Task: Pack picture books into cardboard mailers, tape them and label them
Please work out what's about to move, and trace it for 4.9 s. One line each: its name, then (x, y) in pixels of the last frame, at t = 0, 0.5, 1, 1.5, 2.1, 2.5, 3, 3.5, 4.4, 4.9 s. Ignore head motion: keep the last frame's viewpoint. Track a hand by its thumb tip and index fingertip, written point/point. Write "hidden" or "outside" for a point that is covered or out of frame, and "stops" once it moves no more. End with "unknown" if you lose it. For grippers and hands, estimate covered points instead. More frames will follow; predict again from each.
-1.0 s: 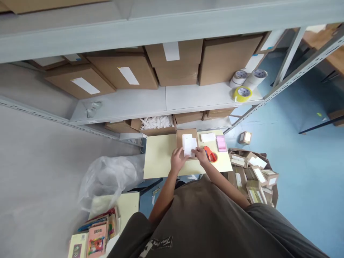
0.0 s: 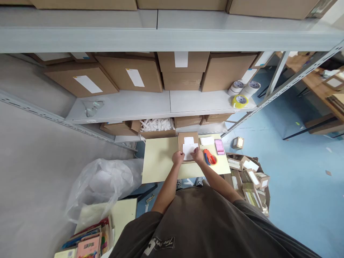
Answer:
small brown cardboard mailer: (189, 145) (189, 145) (181, 147) (180, 142) (233, 154) (250, 166) (256, 146) stops
white shipping label: (190, 151) (191, 151) (177, 149) hidden hidden hidden hidden hidden hidden hidden
left hand: (184, 154)/(183, 157) (188, 152)/(189, 146) (175, 153)/(174, 148) (179, 152)/(178, 146) (237, 169)/(237, 159) (269, 176)/(265, 165) (258, 164)/(255, 158) (233, 151)/(233, 145) (180, 144)/(178, 138) (196, 158)/(194, 154)
right hand: (191, 153)/(193, 152) (190, 162)/(188, 155) (193, 158)/(196, 153) (187, 156)/(192, 152) (248, 180)/(251, 178) (274, 192)/(277, 192) (288, 191)/(289, 188) (266, 170)/(268, 165) (207, 146)/(208, 138) (209, 160)/(208, 156)

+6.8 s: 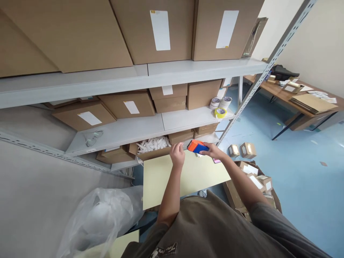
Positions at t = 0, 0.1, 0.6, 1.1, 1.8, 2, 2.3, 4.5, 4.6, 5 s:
orange and blue tape dispenser: (197, 147) (197, 145) (197, 124) (198, 116) (202, 116) (202, 116) (202, 116) hidden hidden hidden
left hand: (181, 144)/(183, 144) (180, 143)/(182, 143) (184, 139)/(172, 133) (184, 143)/(176, 139) (173, 168)/(171, 163) (169, 184)/(165, 179) (151, 234)/(145, 228) outside outside outside
right hand: (199, 152)/(202, 151) (199, 150)/(201, 148) (200, 126)/(199, 121) (203, 119)/(200, 114) (187, 149)/(182, 146) (180, 163)/(175, 162) (158, 204)/(149, 204) outside outside unknown

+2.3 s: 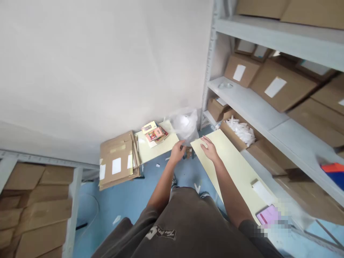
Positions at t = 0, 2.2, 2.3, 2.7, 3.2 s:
stack of books with cream and pink covers: (153, 132) (150, 132) (150, 133) (148, 133) (145, 133)
left hand: (186, 146)/(187, 141) (148, 134)/(145, 134) (146, 134)/(145, 136) (144, 134)/(145, 135) (142, 134)/(143, 135)
right hand: (201, 144)/(199, 138) (160, 138)/(159, 132) (158, 138)/(158, 133) unknown

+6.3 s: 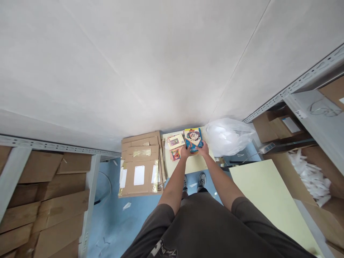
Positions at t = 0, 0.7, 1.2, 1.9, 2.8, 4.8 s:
blue picture book with cartoon face: (193, 139) (191, 142) (193, 137) (319, 206) outside (267, 190)
left hand: (191, 145)/(190, 145) (188, 146)/(187, 146) (185, 149)/(185, 140) (306, 213)/(306, 190) outside (275, 192)/(270, 185)
right hand: (196, 147)/(201, 140) (195, 150)/(196, 145) (203, 152)/(203, 141) outside outside (279, 203)/(276, 202)

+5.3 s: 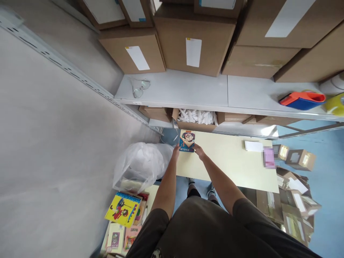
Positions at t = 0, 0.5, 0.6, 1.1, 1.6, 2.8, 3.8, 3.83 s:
orange and blue tape dispenser: (303, 100) (303, 100) (303, 100) (303, 100) (296, 98) (251, 167) (254, 172) (254, 172)
right hand: (192, 145)/(191, 144) (220, 145)/(221, 138) (234, 146)/(235, 138) (300, 135)/(303, 123) (289, 104)/(294, 99) (252, 170)/(253, 167) (156, 175)/(155, 166) (154, 176)/(153, 166)

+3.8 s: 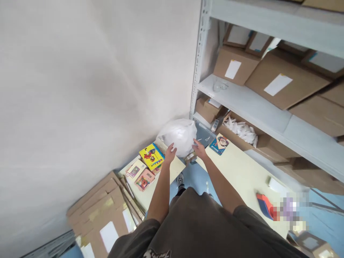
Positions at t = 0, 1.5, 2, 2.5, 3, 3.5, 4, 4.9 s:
white foam wrapping sheet: hidden hidden (175, 138) (203, 141) (237, 168) (221, 174) (220, 173) (235, 180)
left hand: (178, 146)/(175, 143) (172, 136)/(174, 133) (176, 145)/(170, 136) (196, 139)/(195, 139) (234, 162)/(228, 164) (216, 162)/(214, 163) (215, 161)/(213, 160) (188, 143)/(184, 138)
right hand: (191, 144)/(192, 138) (174, 133)/(176, 132) (175, 133)/(174, 135) (221, 147)/(218, 147) (262, 188)/(261, 190) (239, 184)/(243, 187) (241, 186)/(241, 186) (214, 143)/(216, 136)

